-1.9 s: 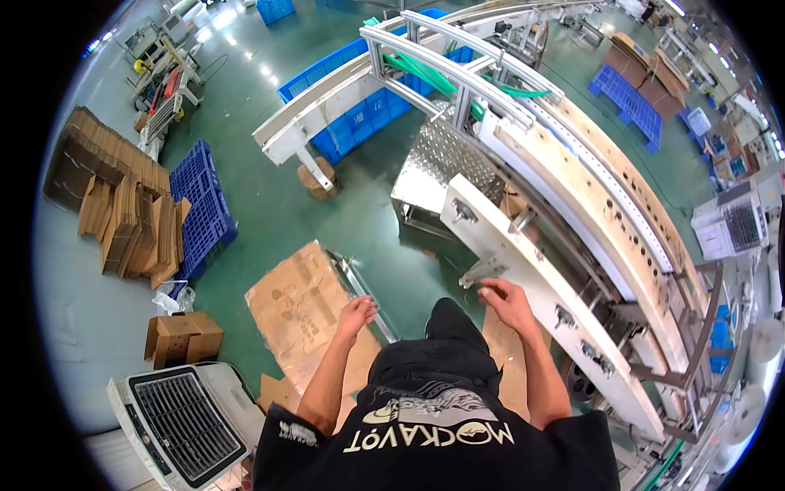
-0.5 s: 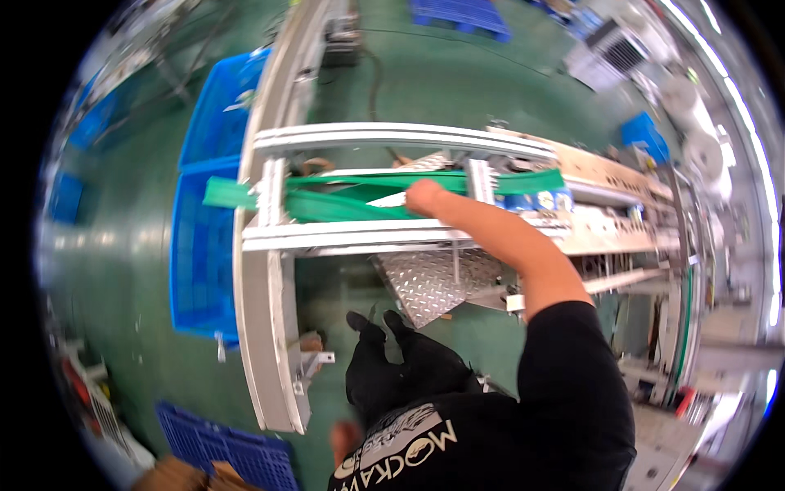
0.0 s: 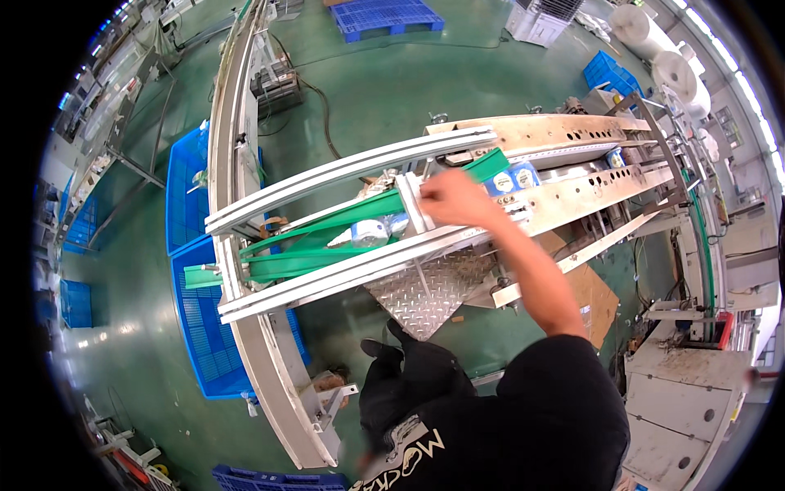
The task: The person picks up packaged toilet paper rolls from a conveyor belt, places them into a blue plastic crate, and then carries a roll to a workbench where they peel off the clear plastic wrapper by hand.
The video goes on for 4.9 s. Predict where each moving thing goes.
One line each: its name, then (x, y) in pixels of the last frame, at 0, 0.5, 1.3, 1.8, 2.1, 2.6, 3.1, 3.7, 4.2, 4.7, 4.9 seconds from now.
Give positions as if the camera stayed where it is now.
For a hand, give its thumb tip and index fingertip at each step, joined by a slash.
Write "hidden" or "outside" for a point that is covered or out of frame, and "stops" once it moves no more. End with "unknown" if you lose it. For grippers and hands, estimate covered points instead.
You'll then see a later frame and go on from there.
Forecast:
white and blue wrapped toilet paper roll: (369, 233) (369, 233) (369, 233) (369, 233) (369, 233) (369, 233) (369, 233) (330, 240) (256, 286) (249, 293) (224, 322)
blue wrapped toilet paper roll: (524, 176) (520, 181) (527, 178) (516, 179) (505, 185) (513, 189) (490, 190) hidden hidden hidden hidden
left hand: (361, 443)/(353, 439) (357, 449)/(347, 441) (361, 456)/(355, 447) (368, 464)/(364, 457) (362, 462)/(360, 463) (349, 444)/(348, 445) (332, 387)/(341, 393) (292, 358)/(301, 358) (230, 297)/(232, 293) (241, 286)/(243, 283) (223, 334)/(219, 325)
right hand: (424, 206)/(431, 203) (520, 186)/(530, 178) (526, 181)/(540, 180) (510, 182)/(518, 179) (502, 180)/(505, 179) (517, 187)/(525, 181) (510, 204)/(505, 202) (350, 240)/(350, 238) (295, 254)/(296, 251) (304, 237)/(306, 231) (310, 228)/(306, 217)

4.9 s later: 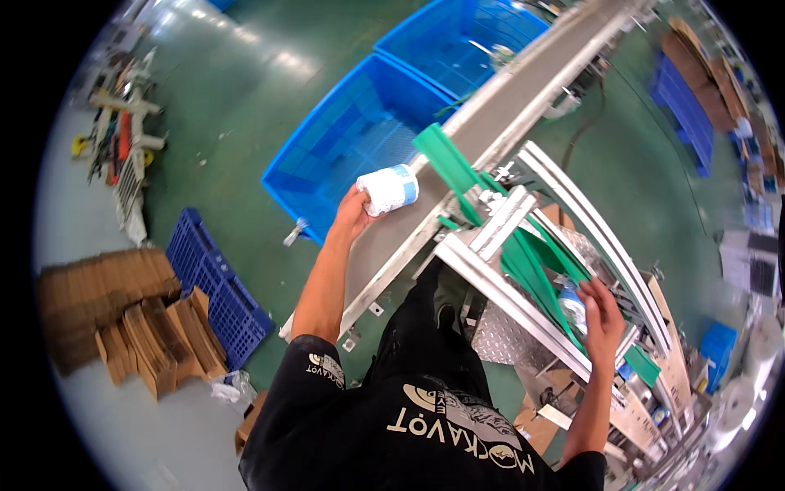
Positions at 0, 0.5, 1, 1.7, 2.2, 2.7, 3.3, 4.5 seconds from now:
white and blue wrapped toilet paper roll: (388, 189) (355, 392) (263, 414) (169, 349) (139, 245) (126, 114) (163, 37) (163, 132)
left hand: (373, 195)/(376, 180) (340, 393)/(331, 363) (286, 437)/(238, 409) (169, 344)/(174, 331) (135, 256)/(149, 242) (121, 132)/(130, 113) (153, 47)/(171, 38) (158, 126)/(182, 122)
right hand: (591, 301)/(592, 280) (367, 410)/(360, 348) (265, 397)/(261, 381) (170, 372)/(154, 334) (129, 252)/(138, 221) (122, 116)/(140, 95) (162, 33)/(179, 28) (159, 160)/(173, 154)

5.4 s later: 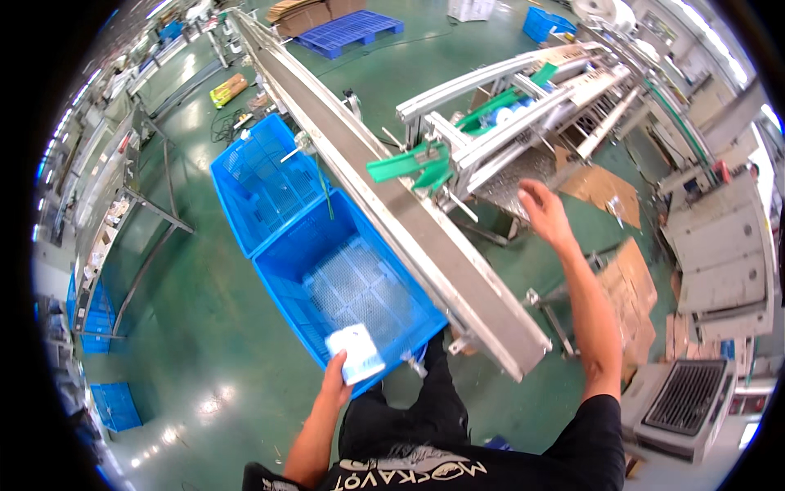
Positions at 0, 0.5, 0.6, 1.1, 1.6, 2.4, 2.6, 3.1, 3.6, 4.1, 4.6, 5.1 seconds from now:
white and blue wrapped toilet paper roll: (356, 354) (343, 459) (354, 476) (358, 465) (360, 462) (339, 327) (336, 410) (327, 416) (320, 412) (271, 437) outside outside
blue and white wrapped toilet paper roll: (500, 117) (500, 117) (500, 117) (493, 123) (482, 130) (357, 246) (354, 276) (354, 276) (372, 287) (326, 368) (261, 431) (201, 431)
left hand: (343, 352)/(353, 343) (324, 453)/(335, 449) (335, 472)/(346, 468) (342, 461)/(353, 455) (341, 462)/(352, 457) (324, 335)/(329, 331) (324, 412)/(330, 408) (310, 416)/(329, 415) (304, 410)/(326, 410) (260, 440)/(269, 429) outside outside
right hand: (522, 194)/(524, 183) (507, 115)/(504, 112) (502, 128)/(501, 121) (498, 124)/(504, 124) (488, 128)/(495, 126) (367, 255)/(359, 249) (379, 305)/(376, 288) (372, 296)/(385, 277) (381, 294)/(388, 274) (334, 357)/(347, 353) (244, 437)/(252, 428) (193, 433)/(201, 425)

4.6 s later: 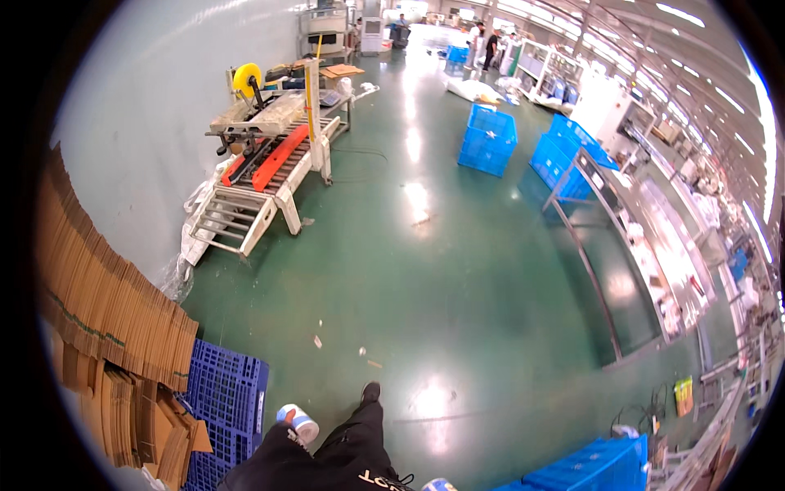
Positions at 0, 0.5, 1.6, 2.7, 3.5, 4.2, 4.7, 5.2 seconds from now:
white and blue wrapped toilet paper roll: (298, 425) (331, 291) (349, 130) (385, 101) (417, 93) (414, 93) (414, 90) (411, 86)
blue and white wrapped toilet paper roll: (439, 485) (462, 355) (445, 150) (328, 87) (324, 90) (324, 90) (324, 90) (327, 96)
left hand: (290, 404)/(303, 407) (326, 279)/(332, 288) (347, 124)/(347, 134) (379, 99)/(383, 107) (413, 93)/(418, 97) (412, 93)/(413, 97) (410, 88)/(415, 94) (408, 85)/(414, 88)
right hand: (440, 453)/(439, 453) (466, 352)/(466, 363) (438, 148)/(444, 156) (330, 90)/(326, 86) (383, 96)/(386, 98) (377, 93)/(379, 95) (328, 90)/(327, 89) (325, 104)/(319, 99)

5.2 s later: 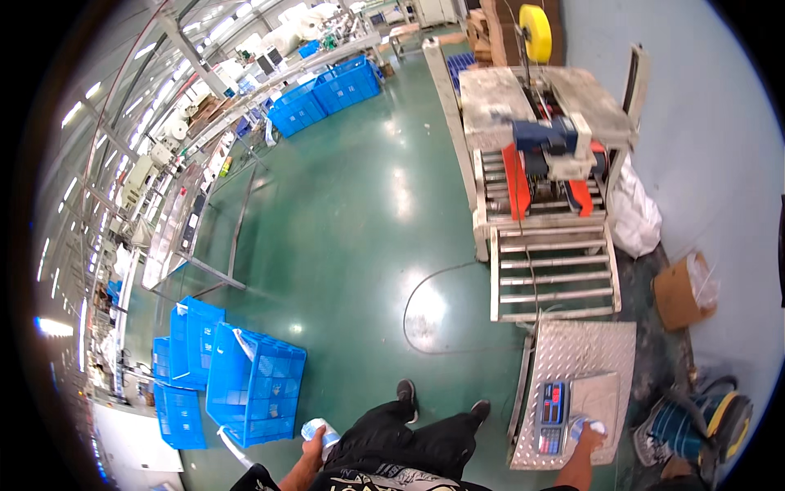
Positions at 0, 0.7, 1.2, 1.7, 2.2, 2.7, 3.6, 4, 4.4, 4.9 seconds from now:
white and blue wrapped toilet paper roll: (320, 436) (313, 356) (288, 339) (276, 281) (256, 191) (281, 170) (317, 94) (336, 88) (322, 77) (373, 47)
blue and white wrapped toilet paper roll: (586, 431) (463, 339) (372, 262) (253, 139) (266, 101) (304, 92) (343, 52) (338, 41) (333, 40) (331, 38)
left hand: (322, 428)/(318, 439) (308, 345)/(315, 354) (282, 327)/(289, 341) (269, 272)/(282, 285) (253, 184)/(257, 193) (282, 162)/(285, 174) (317, 89)/(317, 97) (331, 86)/(334, 93) (321, 75)/(322, 80) (366, 52)/(374, 55)
right hand: (585, 424)/(608, 435) (432, 375)/(470, 363) (380, 280)/(410, 271) (271, 135)/(275, 141) (287, 105)/(289, 110) (322, 103)/(323, 108) (360, 58)/(362, 62) (350, 45)/(353, 46) (341, 46)/(345, 46) (338, 51)/(338, 49)

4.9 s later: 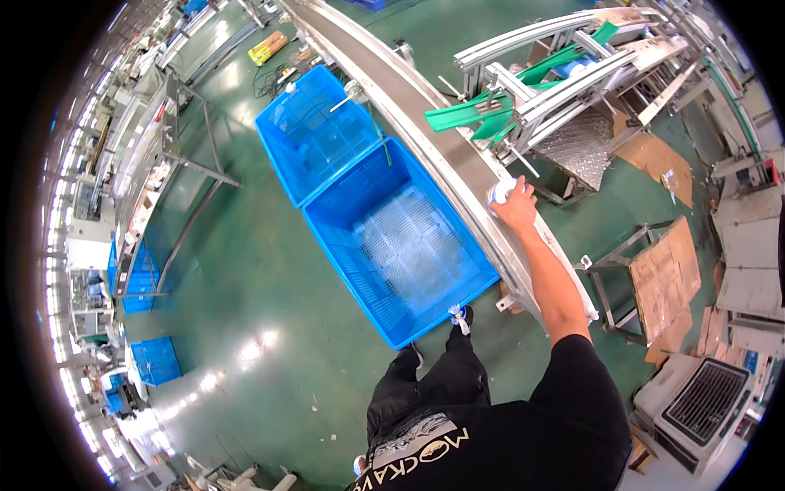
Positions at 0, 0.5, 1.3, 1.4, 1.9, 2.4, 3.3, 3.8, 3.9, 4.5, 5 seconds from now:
white and blue wrapped toilet paper roll: (361, 465) (363, 435) (490, 377) (546, 393) (649, 431) (641, 406) (692, 387) (730, 359) (734, 352) (750, 300) (756, 276)
blue and white wrapped toilet paper roll: (503, 195) (489, 138) (489, 138) (489, 138) (489, 138) (489, 138) hidden hidden hidden hidden hidden
left hand: (356, 443)/(370, 445) (350, 430)/(366, 427) (488, 378)/(488, 365) (546, 397)/(544, 376) (641, 457)/(656, 404) (647, 397)/(646, 385) (695, 372)/(689, 375) (732, 351)/(729, 351) (736, 344)/(733, 343) (748, 293)/(746, 295) (756, 270)/(753, 268)
right hand: (494, 204)/(525, 176) (501, 256)/(515, 237) (543, 420)/(545, 418) (567, 425)/(568, 415) (633, 451)/(654, 421) (634, 423)/(654, 404) (697, 395)/(697, 390) (732, 365)/(729, 360) (736, 357)/(734, 353) (754, 306)/(751, 299) (758, 279)/(754, 274)

